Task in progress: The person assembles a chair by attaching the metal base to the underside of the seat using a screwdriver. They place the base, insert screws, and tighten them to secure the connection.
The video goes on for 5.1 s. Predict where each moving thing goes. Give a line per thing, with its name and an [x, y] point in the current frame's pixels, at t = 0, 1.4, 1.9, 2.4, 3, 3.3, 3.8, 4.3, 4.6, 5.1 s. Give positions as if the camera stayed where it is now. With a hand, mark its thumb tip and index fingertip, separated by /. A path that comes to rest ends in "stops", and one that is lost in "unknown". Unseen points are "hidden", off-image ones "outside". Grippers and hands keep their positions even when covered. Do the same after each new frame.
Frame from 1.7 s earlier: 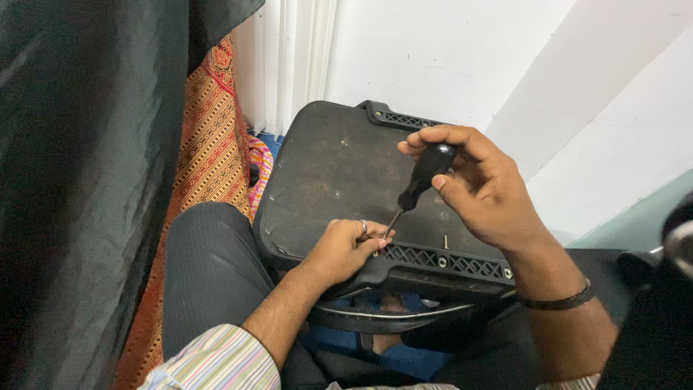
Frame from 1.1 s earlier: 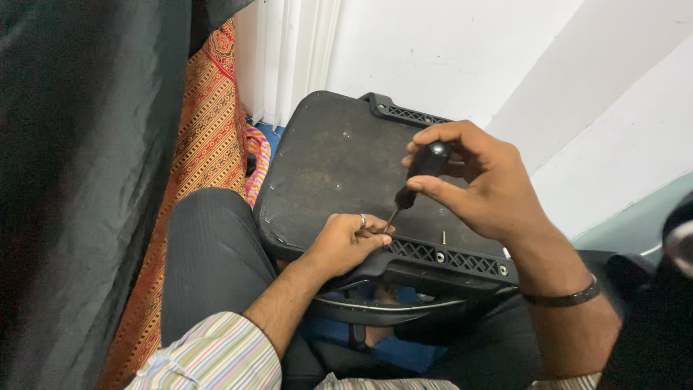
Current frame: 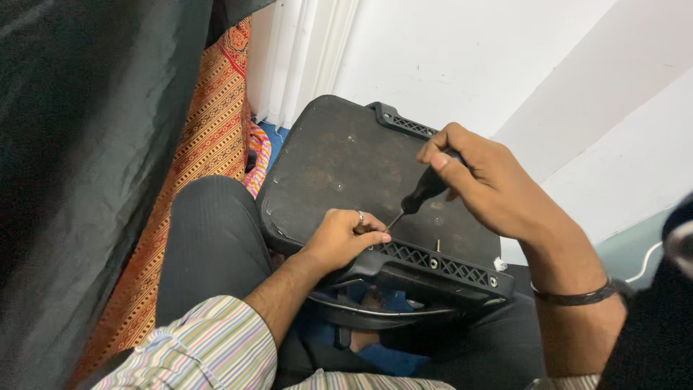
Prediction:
left hand: [386, 237]/[384, 230] [384, 236]/[386, 223] [385, 237]/[384, 229] [385, 239]/[386, 231] [386, 241]/[385, 231] [384, 233]/[383, 231] [382, 242]/[371, 216] [358, 286]/[368, 225] stops
right hand: [427, 155]/[424, 160] [430, 182]/[453, 174] [400, 187]/[397, 138] [413, 190]/[408, 167] [422, 186]/[443, 184] [417, 188]/[422, 174] [407, 183]/[408, 149] [406, 170]/[434, 149] [414, 199]/[412, 171] [418, 182]/[429, 161]

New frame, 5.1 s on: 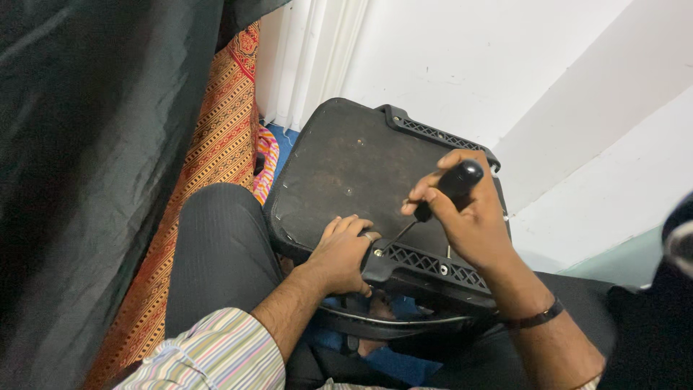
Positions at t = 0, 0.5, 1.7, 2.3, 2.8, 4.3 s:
large black-handled screwdriver: [433, 204] [418, 208] [437, 222] [449, 214] [464, 235] [532, 297]
brass-coloured screw: [448, 251] hidden hidden hidden [436, 246] [500, 284]
left hand: [367, 296]/[378, 235] [367, 296]/[377, 234] [367, 293]/[376, 234] [372, 293]/[377, 235] [370, 278]/[380, 231] [458, 327]/[465, 282]
right hand: [430, 190]/[442, 169] [454, 178]/[417, 177] [481, 191]/[450, 218] [496, 171]/[476, 182] [453, 242]/[440, 234] [504, 291]/[504, 282]

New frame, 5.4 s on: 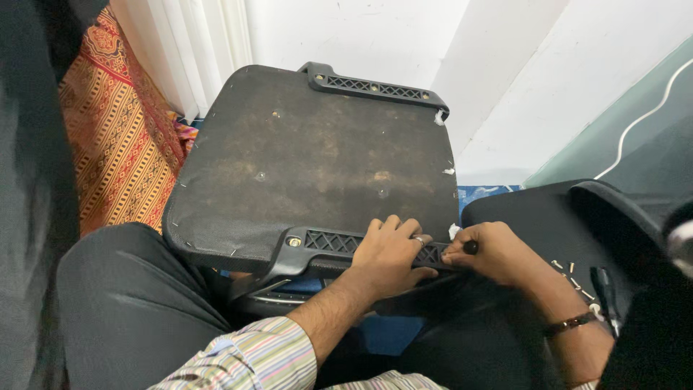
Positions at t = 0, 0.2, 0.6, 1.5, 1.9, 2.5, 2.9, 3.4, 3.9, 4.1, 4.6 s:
large black-handled screwdriver: [471, 248] [470, 249] [493, 236] [575, 188] [556, 192] [551, 189] [535, 182] [528, 184] [530, 189] [538, 187] [548, 190]
left hand: [434, 276]/[429, 240] [432, 277]/[427, 239] [441, 269]/[431, 233] [446, 253]/[449, 250] [447, 255]/[449, 250] [444, 258]/[448, 247] [525, 221]/[520, 198] [521, 222]/[505, 198] [526, 227]/[519, 192] [526, 216]/[521, 197] [523, 227]/[517, 208]
right hand: [448, 259]/[450, 256] [447, 259]/[448, 255] [470, 246]/[475, 222] [606, 161]/[649, 127] [571, 168]/[620, 139] [558, 186]/[607, 136] [524, 175]/[583, 130] [539, 188]/[579, 135] [530, 183]/[565, 144] [514, 188]/[546, 147] [538, 189]/[565, 160]

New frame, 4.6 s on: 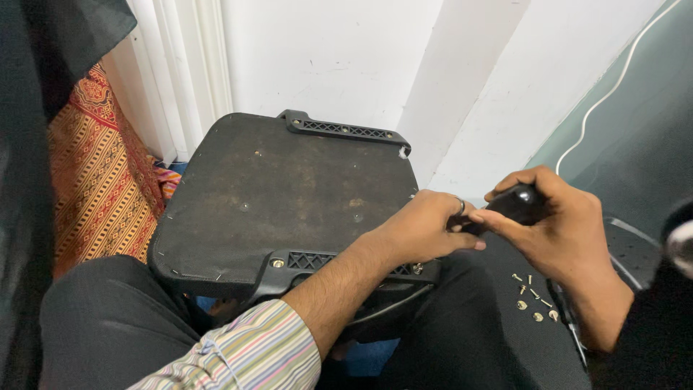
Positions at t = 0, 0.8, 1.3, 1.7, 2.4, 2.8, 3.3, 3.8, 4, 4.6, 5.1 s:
large black-handled screwdriver: [494, 213] [493, 209] [492, 209] [492, 210] [487, 208] [488, 210] [492, 199] [491, 210] [492, 204] [493, 204] [496, 209]
left hand: [477, 246]/[472, 231] [448, 243]/[453, 241] [431, 254]/[436, 254] [431, 253]/[435, 253] [451, 254]/[449, 244] [475, 243]/[466, 217] [483, 221]/[477, 204] [490, 242]/[485, 201] [486, 226]/[489, 198] [483, 226]/[483, 194] [484, 236]/[483, 195]
right hand: [486, 213]/[503, 188] [503, 209]/[517, 162] [503, 209]/[517, 160] [505, 211]/[517, 166] [484, 197]/[504, 195] [484, 198]/[507, 186] [496, 204]/[493, 176] [493, 201]/[515, 194] [485, 206]/[496, 189] [493, 217]/[504, 188] [496, 211]/[512, 183]

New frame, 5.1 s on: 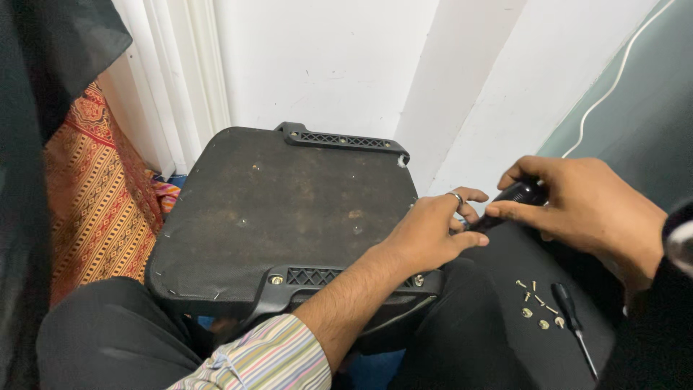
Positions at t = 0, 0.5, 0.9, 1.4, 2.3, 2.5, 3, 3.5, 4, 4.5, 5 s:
large black-handled screwdriver: [494, 214] [486, 216] [489, 213] [488, 213] [479, 210] stops
left hand: [483, 242]/[481, 201] [491, 245]/[479, 216] [488, 237]/[481, 202] [487, 236]/[479, 205] [483, 241]/[478, 180] [485, 243]/[475, 183] [480, 231]/[481, 184] [474, 235]/[478, 193] [479, 237]/[480, 201] [479, 246]/[471, 210] [476, 243]/[484, 205]
right hand: [494, 217]/[509, 188] [502, 219]/[497, 192] [499, 217]/[491, 177] [493, 211]/[500, 189] [488, 213]/[491, 178] [491, 214]/[495, 185] [483, 215]/[484, 175] stops

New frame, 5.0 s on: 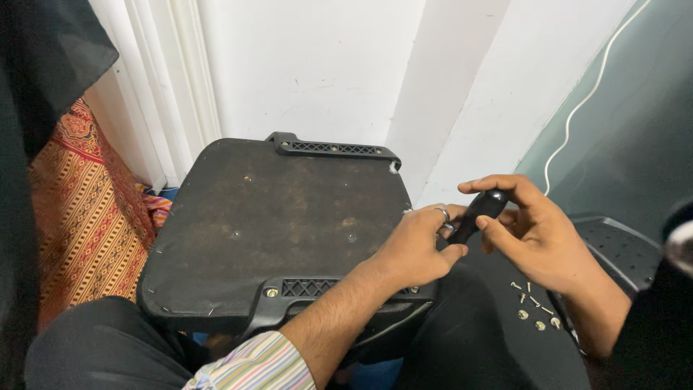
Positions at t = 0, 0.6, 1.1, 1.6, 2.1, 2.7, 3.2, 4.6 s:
left hand: [467, 251]/[473, 213] [467, 244]/[467, 220] [468, 241]/[463, 209] [473, 248]/[472, 226] [432, 264]/[432, 257] [421, 279]/[418, 268] [432, 267]/[421, 265] [471, 236]/[462, 212]
right hand: [480, 224]/[475, 187] [476, 226]/[477, 188] [482, 222]/[482, 181] [487, 227]/[485, 196] [478, 215]/[482, 186] [465, 202]/[476, 177] [470, 190]/[476, 181] [467, 205]/[479, 187]

